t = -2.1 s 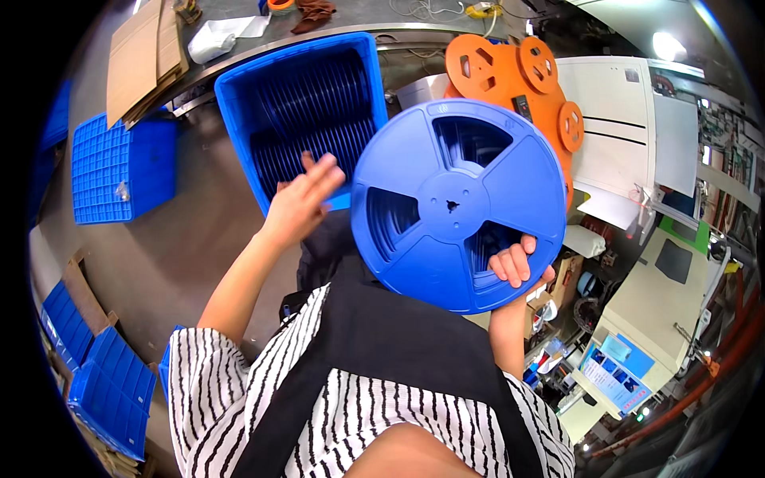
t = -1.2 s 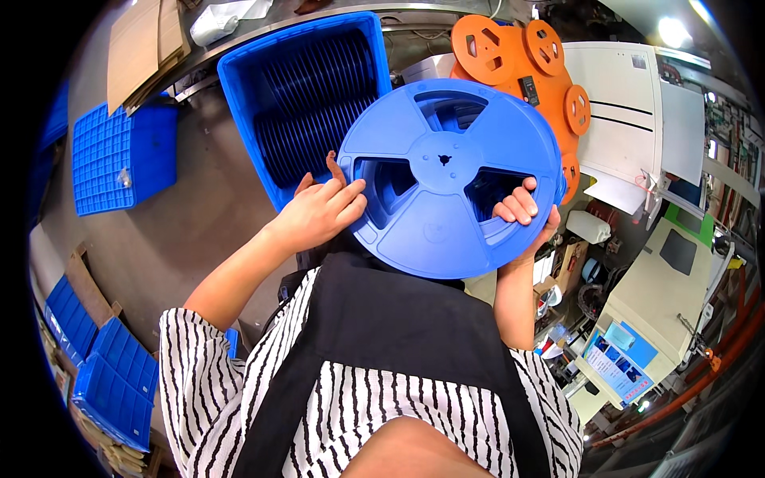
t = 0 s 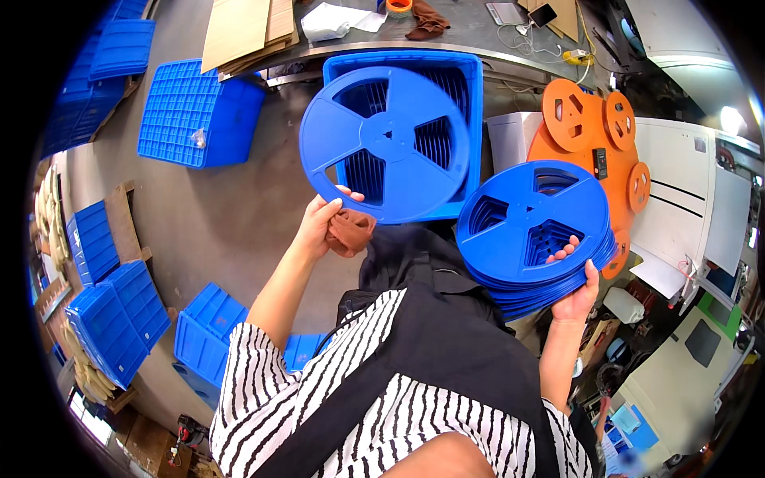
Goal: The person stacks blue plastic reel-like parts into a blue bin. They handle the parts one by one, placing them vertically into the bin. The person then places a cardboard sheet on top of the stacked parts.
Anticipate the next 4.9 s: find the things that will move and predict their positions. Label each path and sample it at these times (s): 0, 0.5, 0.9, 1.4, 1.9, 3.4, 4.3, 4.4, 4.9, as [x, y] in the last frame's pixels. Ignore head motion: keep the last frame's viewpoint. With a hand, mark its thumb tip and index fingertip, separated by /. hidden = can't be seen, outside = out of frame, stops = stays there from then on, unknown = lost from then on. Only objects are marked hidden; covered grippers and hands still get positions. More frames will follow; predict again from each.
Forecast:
brown cloth: [350, 232] [354, 184] [364, 179] [409, 197] [408, 206] [334, 211] [377, 183] [389, 161] [410, 211]
blue plastic reel: [385, 140] [345, 130] [361, 128] hidden hidden hidden hidden hidden hidden
blue plastic reel: [531, 215] [521, 229] [520, 229] [546, 229] [534, 225] [330, 141] hidden hidden hidden
blue plastic reel: hidden hidden hidden hidden hidden [514, 213] [539, 231] [546, 231] [533, 233]
left hand: [340, 200]/[346, 191] [342, 160]/[346, 155] [361, 155]/[361, 150] [430, 242]/[467, 239] [422, 247]/[446, 239] [322, 177]/[326, 174] [385, 179]/[383, 140] [404, 199]/[424, 170] [425, 256]/[452, 245]
right hand: [589, 262]/[573, 238] [584, 273]/[568, 252] [582, 280]/[567, 258] [616, 312]/[600, 294] [607, 300]/[591, 280] [580, 252]/[564, 237] [605, 301]/[590, 284] [612, 309]/[597, 294] [609, 305]/[594, 289]

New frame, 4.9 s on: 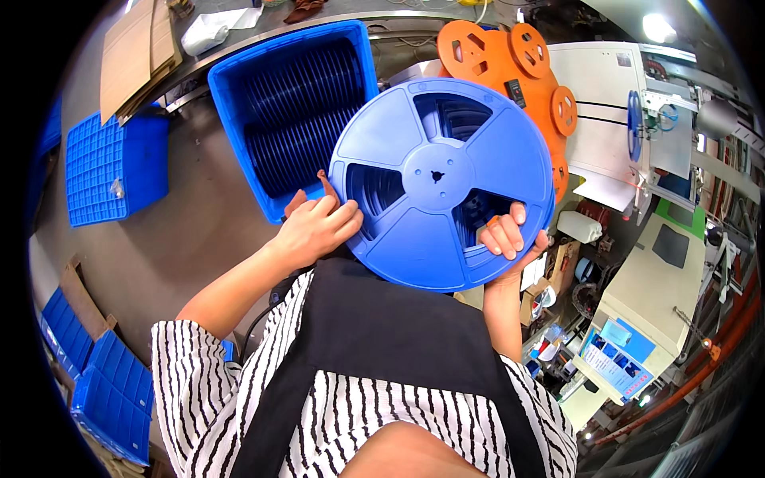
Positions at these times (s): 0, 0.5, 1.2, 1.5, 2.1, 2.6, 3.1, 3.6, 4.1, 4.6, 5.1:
stack of blue plastic reels: [442, 185] [460, 191] [447, 185] [444, 187] [449, 193] [455, 181] [441, 175] [442, 173] [424, 173] [424, 177] [427, 184]
brown cloth: [306, 194] [301, 227] [274, 231] [267, 220] [264, 173] [277, 179] [301, 189] [297, 186] [377, 166] hidden hidden
blue plastic reel: [438, 178] [346, 109] [305, 106] [248, 145] [248, 127] hidden hidden hidden hidden hidden hidden
blue plastic reel: hidden [446, 175] [432, 175] [432, 177] [438, 182] [450, 172] [439, 169] [430, 160] [411, 168] [412, 173] [413, 179]
left hand: [336, 233]/[357, 215] [289, 189]/[299, 179] [254, 194]/[263, 183] [247, 191]/[252, 186] [250, 150]/[253, 149] [291, 177]/[282, 142] [338, 225]/[353, 210] [330, 220]/[346, 206] [400, 172]/[400, 141] [409, 171]/[406, 141] [408, 168]/[412, 144]
right hand: [546, 233]/[524, 220] [520, 205]/[498, 189] [514, 202]/[491, 187] [513, 206]/[491, 191] [516, 218]/[495, 202] [545, 229]/[525, 217] [547, 230]/[530, 225] [541, 218]/[523, 214] [528, 240]/[497, 240] [521, 244]/[490, 244] [522, 252]/[490, 250]

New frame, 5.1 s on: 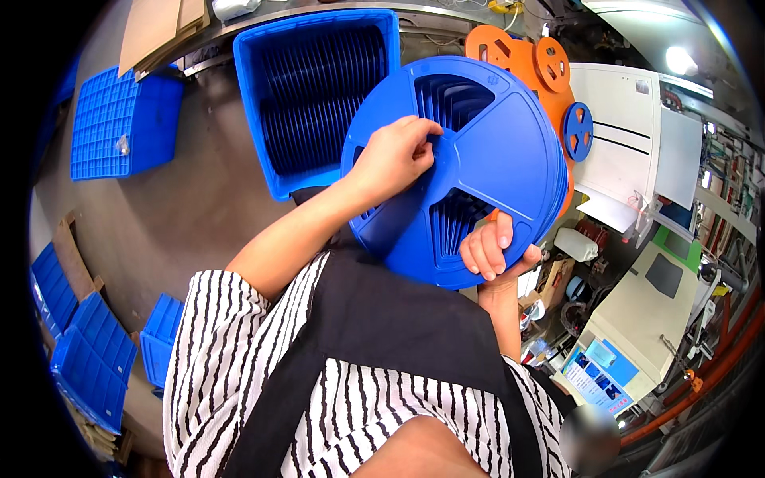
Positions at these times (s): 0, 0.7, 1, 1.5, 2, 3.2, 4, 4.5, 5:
stack of blue plastic reels: [453, 171] [457, 173] [458, 172] [489, 215] [520, 266] [521, 194] [480, 192] [464, 181] [466, 183]
brown cloth: hidden hidden [392, 187] [350, 174] [438, 140] [373, 168] [281, 214] [265, 211] [265, 168]
blue plastic reel: [440, 164] [444, 165] [440, 165] [483, 191] [511, 156] hidden [477, 122] stops
blue plastic reel: hidden hidden hidden hidden [530, 256] [522, 189] [344, 93] [315, 90] [256, 108]
blue plastic reel: hidden hidden hidden hidden hidden hidden [469, 176] [453, 166] [455, 171]
left hand: [432, 155]/[440, 132] [437, 155]/[443, 134] [412, 156]/[425, 130] [376, 222]/[401, 203] [457, 165]/[472, 159] [398, 198]/[424, 191] [264, 166]/[278, 163] [247, 165]/[259, 161] [248, 138]/[250, 140]
right hand: [538, 249]/[507, 243] [538, 253]/[507, 242] [539, 249]/[512, 241] [551, 243]/[534, 218] [553, 305]/[548, 295] [586, 269]/[565, 270] [540, 205]/[518, 184] [527, 193]/[504, 177] [523, 203]/[502, 187]

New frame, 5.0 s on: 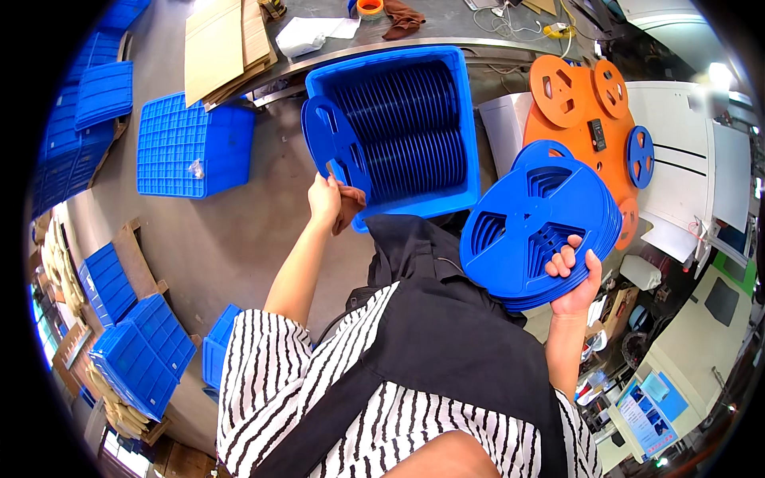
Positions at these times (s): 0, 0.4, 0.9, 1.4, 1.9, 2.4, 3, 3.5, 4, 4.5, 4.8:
stack of blue plastic reels: [539, 232] [553, 245] [554, 248] [559, 243] [561, 225] [567, 242] [554, 252] [547, 244] [545, 243] [551, 247] [551, 242]
brown cloth: [348, 206] [350, 201] [357, 180] [360, 201] [414, 214] [422, 221] [389, 265] [375, 263] [350, 223] [343, 185] [355, 201]
blue plastic reel: [336, 148] [330, 138] [334, 129] [341, 142] hidden hidden hidden hidden hidden hidden hidden
blue plastic reel: [530, 220] [545, 233] [546, 236] [555, 232] [561, 223] [551, 221] [451, 159] [428, 154] [336, 164] [329, 132] [334, 140]
left hand: [330, 176]/[331, 178] [327, 173]/[328, 173] [340, 153]/[339, 156] [364, 182]/[347, 162] [447, 247]/[477, 242] [444, 249]/[462, 242] [376, 222]/[382, 214] [359, 223]/[364, 214] [330, 194]/[330, 190] [331, 157]/[330, 153] [357, 186]/[339, 166]
right hand: [590, 250]/[571, 236] [599, 274]/[584, 258] [599, 278]/[584, 264] [615, 291]/[603, 278] [631, 310]/[613, 309] [628, 290]/[606, 266] [589, 262]/[577, 253] [583, 260]/[572, 251] [585, 264]/[575, 255] [590, 274]/[581, 262] [601, 276]/[587, 267]

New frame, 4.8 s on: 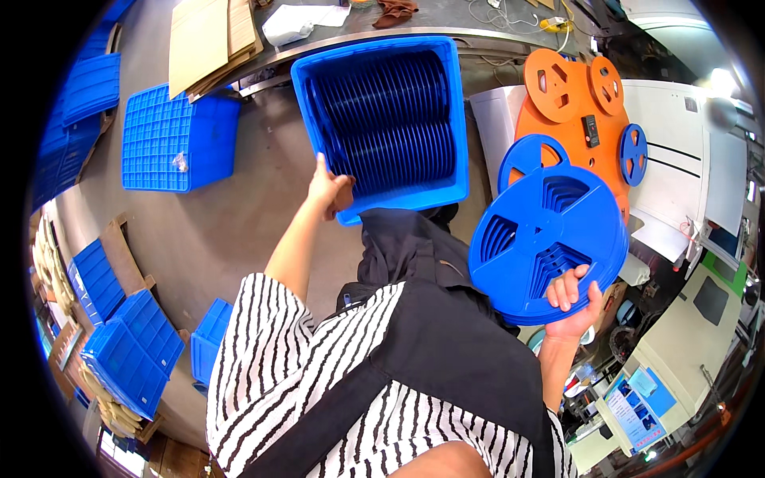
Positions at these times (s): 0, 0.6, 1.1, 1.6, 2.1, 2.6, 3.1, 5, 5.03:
stack of blue plastic reels: [546, 244] [545, 221] [552, 241] [551, 243] [531, 238] [529, 236] [533, 239] [529, 219] [530, 218]
brown cloth: [342, 195] [404, 202] [402, 219] [389, 268] [354, 264] [339, 242] [329, 207] [381, 212] [381, 211]
blue plastic reel: [540, 233] [547, 217] [539, 219] [443, 163] [397, 152] [334, 159] [311, 149] hidden hidden
blue plastic reel: hidden hidden hidden [540, 234] [520, 230] [518, 229] [523, 231] [518, 204] [519, 202]
left hand: [344, 179]/[325, 158] [427, 242]/[454, 234] [427, 254]/[446, 243] [386, 228]/[393, 229] [337, 223]/[346, 222] [323, 206]/[329, 208] [306, 182]/[308, 185] [413, 242]/[432, 231] [413, 242]/[433, 231]
right hand: [597, 282]/[582, 272] [627, 299]/[605, 297] [628, 294]/[606, 285] [584, 254]/[563, 241] [575, 245]/[554, 240] [575, 245]/[551, 240] [575, 252]/[554, 245] [620, 251]/[593, 234] [622, 249]/[594, 232]

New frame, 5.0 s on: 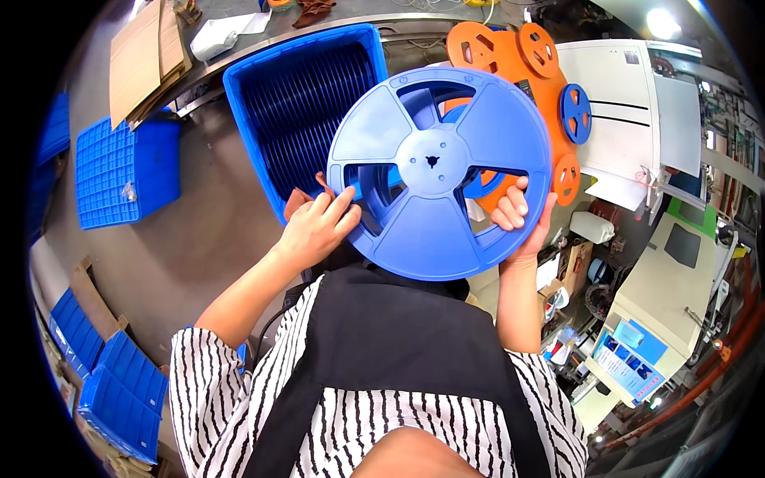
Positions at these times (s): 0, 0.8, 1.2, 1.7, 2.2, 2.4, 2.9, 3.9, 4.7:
stack of blue plastic reels: [452, 179] [484, 186] [524, 146] [472, 155] [464, 142] stops
brown cloth: [301, 198] [283, 253] [283, 242] [284, 267] [281, 257] [280, 258] [264, 206] [287, 199] [269, 165]
blue plastic reel: [434, 164] [322, 132] [300, 138] [276, 177] [268, 178] [252, 192] [227, 160] [268, 160] [251, 129]
left hand: [338, 224]/[353, 209] [258, 216]/[270, 209] [257, 215]/[265, 207] [257, 248]/[262, 241] [257, 245]/[264, 239] [264, 258]/[267, 248] [248, 212]/[250, 203] [271, 186]/[264, 181] [254, 158]/[243, 148]
right hand: [559, 194]/[522, 181] [551, 207]/[521, 196] [491, 173]/[494, 170] [441, 174]/[459, 169] [368, 151]/[368, 129] [296, 126]/[287, 104] [283, 120]/[270, 104] [285, 118]/[265, 105] [287, 112]/[262, 106]

